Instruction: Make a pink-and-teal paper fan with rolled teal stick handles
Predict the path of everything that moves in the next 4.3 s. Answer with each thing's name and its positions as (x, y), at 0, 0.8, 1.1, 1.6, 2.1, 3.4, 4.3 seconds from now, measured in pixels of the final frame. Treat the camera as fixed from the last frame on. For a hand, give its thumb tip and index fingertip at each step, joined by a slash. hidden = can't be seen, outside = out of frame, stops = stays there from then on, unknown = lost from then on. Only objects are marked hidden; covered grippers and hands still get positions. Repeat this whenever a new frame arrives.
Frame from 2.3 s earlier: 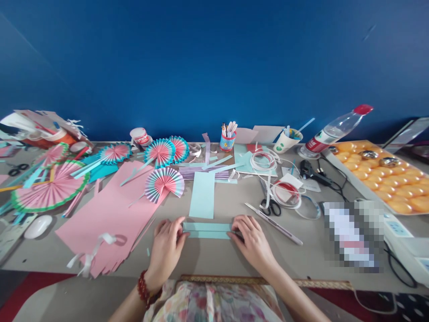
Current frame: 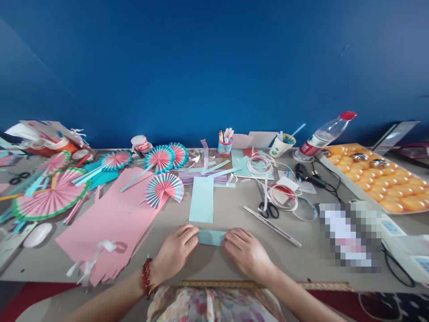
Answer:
left hand: (195, 241)/(198, 244) (194, 237)/(197, 241) (194, 237)/(196, 240) (192, 236)/(195, 239) (192, 237)/(194, 240) (191, 236)/(191, 239) (191, 235)/(189, 239)
right hand: (227, 246)/(224, 247) (231, 240)/(230, 245) (231, 240)/(231, 244) (232, 238)/(233, 244) (231, 239)/(233, 243) stops

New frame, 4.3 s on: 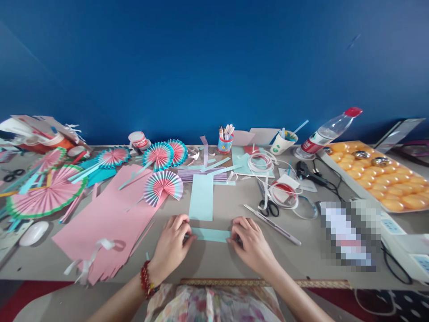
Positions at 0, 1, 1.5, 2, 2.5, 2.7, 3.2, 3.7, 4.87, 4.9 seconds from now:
left hand: (190, 234)/(189, 237) (180, 237)/(209, 239) (189, 241)/(209, 241) (170, 240)/(198, 239) (157, 243)/(185, 237) (157, 242)/(186, 238) (175, 234)/(180, 230) (199, 232)/(199, 230) (204, 235)/(203, 235) (203, 236)/(202, 235)
right hand: (234, 237)/(235, 240) (234, 241)/(213, 241) (229, 244)/(209, 241) (245, 247)/(222, 241) (256, 255)/(237, 246) (256, 244)/(242, 237) (217, 242)/(210, 227) (207, 238)/(210, 234) (218, 235)/(216, 233) (218, 235)/(216, 233)

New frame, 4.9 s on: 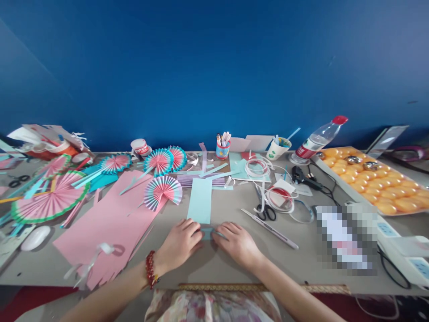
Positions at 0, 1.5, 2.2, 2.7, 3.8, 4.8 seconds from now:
left hand: (201, 240)/(201, 240) (182, 233)/(180, 236) (181, 232)/(179, 237) (182, 231)/(180, 237) (181, 232)/(178, 237) (181, 237)/(205, 233)
right hand: (217, 239)/(214, 237) (228, 228)/(230, 232) (228, 229)/(231, 232) (230, 228)/(231, 232) (229, 229)/(225, 230) (226, 237)/(211, 235)

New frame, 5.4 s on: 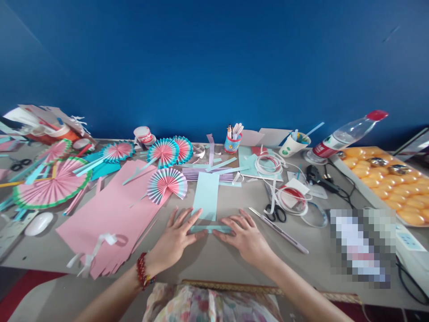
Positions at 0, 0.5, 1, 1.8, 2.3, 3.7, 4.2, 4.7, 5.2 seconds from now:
left hand: (185, 234)/(209, 231) (168, 240)/(190, 231) (205, 262)/(211, 230) (206, 266)/(212, 230) (199, 235)/(207, 233) (189, 227)/(190, 228) (194, 233)/(199, 236) (195, 229)/(198, 233) (194, 228)/(199, 230)
right hand: (230, 237)/(214, 232) (233, 236)/(214, 232) (231, 236)/(214, 233) (257, 242)/(241, 234) (224, 232)/(222, 232) (236, 224)/(236, 227) (237, 231)/(236, 234) (239, 229)/(240, 232) (232, 237)/(214, 230)

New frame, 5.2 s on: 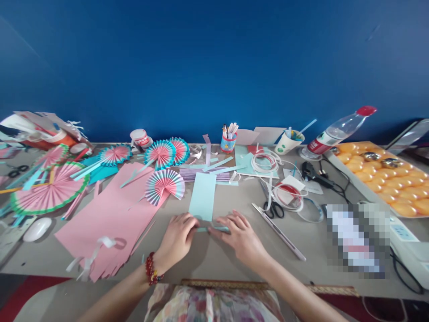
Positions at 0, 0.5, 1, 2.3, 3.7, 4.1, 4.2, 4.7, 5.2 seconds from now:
folded teal paper strip: (208, 230) (203, 229) (214, 228) (207, 226) (209, 194) stops
teal paper sheet: (202, 196) (202, 196) (202, 196) (202, 196) (231, 232) (214, 224) (214, 223) (217, 233) (214, 225)
left hand: (192, 228)/(198, 230) (174, 227)/(180, 225) (213, 274)/(212, 228) (183, 255)/(185, 230) (205, 226)/(209, 209) (209, 236)/(209, 240) (207, 235)/(209, 239) (199, 239)/(199, 242) (191, 225)/(192, 227)
right hand: (230, 235)/(212, 229) (225, 236)/(209, 229) (221, 238)/(208, 229) (244, 237)/(234, 226) (247, 223)/(241, 219) (235, 226)/(228, 218) (234, 236)/(231, 219) (239, 244)/(232, 246) (232, 221)/(232, 223)

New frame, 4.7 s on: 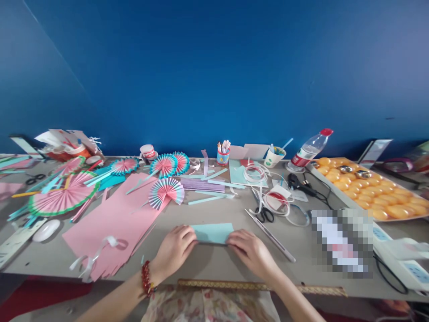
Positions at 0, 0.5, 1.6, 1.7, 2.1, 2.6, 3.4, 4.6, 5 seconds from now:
teal paper sheet: (212, 233) (210, 228) stops
left hand: (196, 239)/(197, 243) (189, 227)/(191, 230) (211, 263)/(211, 229) unknown
right hand: (232, 243)/(227, 246) (227, 223)/(227, 227) (226, 221)/(227, 226) (226, 221)/(227, 226) (225, 221)/(227, 225) (226, 222)/(226, 221) (228, 222)/(225, 219) (218, 239)/(209, 230) (235, 245)/(226, 230)

